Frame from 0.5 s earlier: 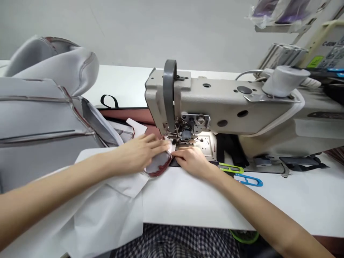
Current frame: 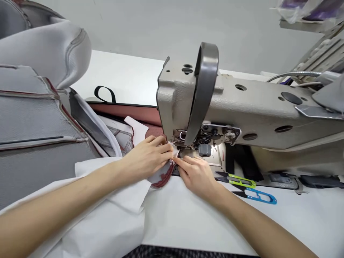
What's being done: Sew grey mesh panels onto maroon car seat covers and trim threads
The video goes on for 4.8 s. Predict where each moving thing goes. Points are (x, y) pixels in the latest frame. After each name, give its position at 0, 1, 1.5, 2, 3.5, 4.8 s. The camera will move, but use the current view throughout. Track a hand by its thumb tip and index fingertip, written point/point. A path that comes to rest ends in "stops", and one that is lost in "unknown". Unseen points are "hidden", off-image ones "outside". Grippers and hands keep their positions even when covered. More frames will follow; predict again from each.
grey and maroon car seat cover: (91, 136) (100, 137) (101, 137) (110, 126) (90, 125) (101, 118)
left hand: (169, 158)/(171, 158) (170, 156)/(174, 160) (171, 154)/(175, 157) (170, 154)/(176, 160) (172, 159)/(171, 158) (167, 153)/(173, 150)
right hand: (181, 165)/(173, 160) (186, 161)/(179, 160) (188, 160)/(180, 156) (189, 157)/(185, 156) (183, 154)/(179, 152) (185, 161)/(176, 154)

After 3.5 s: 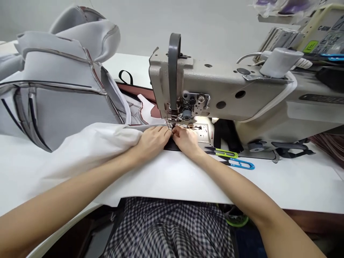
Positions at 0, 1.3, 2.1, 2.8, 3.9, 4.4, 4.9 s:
grey and maroon car seat cover: (99, 106) (107, 103) (107, 100) (102, 99) outside (17, 134) outside
left hand: (166, 137)/(166, 137) (162, 133)/(168, 131) (164, 132)/(167, 131) (162, 133)/(168, 131) (13, 148)/(12, 160) (51, 195)/(45, 187) (9, 235)/outside
right hand: (176, 135)/(173, 134) (178, 139)/(171, 135) (175, 139)/(170, 138) (175, 139)/(170, 138) (135, 159)/(117, 144) (81, 184)/(65, 169) outside/(10, 224)

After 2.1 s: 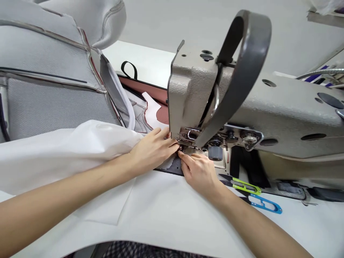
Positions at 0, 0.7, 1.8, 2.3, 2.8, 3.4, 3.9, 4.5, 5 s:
grey and maroon car seat cover: (103, 104) (96, 102) outside outside outside hidden hidden outside (30, 187)
green thread snips: (242, 185) (242, 185) hidden hidden hidden hidden hidden (241, 187) (218, 221)
left hand: (171, 148)/(176, 146) (170, 150)/(177, 147) outside outside unknown
right hand: (184, 159)/(177, 155) (185, 160)/(177, 157) (133, 201)/(107, 185) (42, 248)/(20, 219) outside unknown

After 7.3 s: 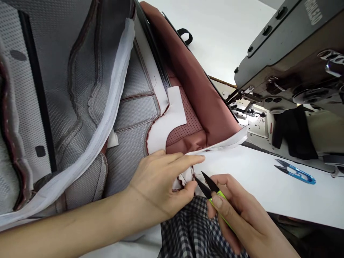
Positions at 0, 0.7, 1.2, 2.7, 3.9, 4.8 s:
grey and maroon car seat cover: (112, 115) (109, 122) (113, 119) (117, 116) (122, 110) (127, 106)
green thread snips: (219, 202) (231, 207) (229, 191) (227, 187) (215, 180) (236, 198)
left hand: (192, 178)/(204, 160) (193, 179)/(203, 157) (194, 178)/(203, 157) (194, 179)/(201, 161) (193, 179)/(203, 177) (188, 189)/(199, 193)
right hand: (210, 191)/(209, 204) (221, 195)/(214, 186) (219, 192)/(202, 173) (216, 189)/(201, 172) (193, 185)/(203, 180) (205, 189)/(219, 195)

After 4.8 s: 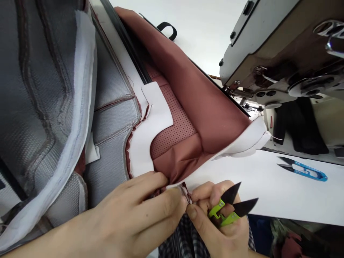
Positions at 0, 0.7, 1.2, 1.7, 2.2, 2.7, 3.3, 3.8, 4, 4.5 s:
green thread snips: (227, 211) (229, 215) (220, 206) (223, 221) (224, 220) (223, 220) (213, 225) (218, 225) (219, 224) (207, 221)
left hand: (169, 208)/(184, 209) (163, 217)/(192, 218) (178, 204)/(182, 207) (172, 199)/(179, 206) (174, 197)/(180, 204) (175, 199)/(179, 206) (177, 201)/(179, 204) (175, 202)/(178, 207) (174, 201)/(177, 208) (176, 203)/(179, 206)
right hand: (192, 202)/(210, 206) (191, 207)/(214, 210) (205, 194)/(202, 205) (196, 199)/(197, 197) (198, 200)/(200, 198) (198, 197)/(202, 198) (201, 198)/(197, 186) (197, 196)/(195, 191) (196, 195)/(194, 193) (194, 209)/(190, 192)

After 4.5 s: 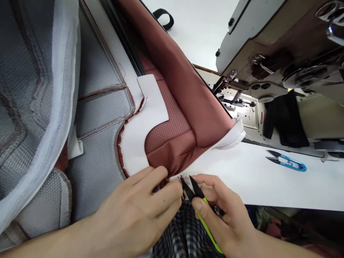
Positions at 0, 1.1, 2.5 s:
grey and maroon car seat cover: (83, 111) (83, 113) (65, 118)
green thread snips: (203, 214) (210, 199) (248, 183)
right hand: (190, 202)/(185, 186) (190, 195)/(191, 201) (231, 170)/(235, 162)

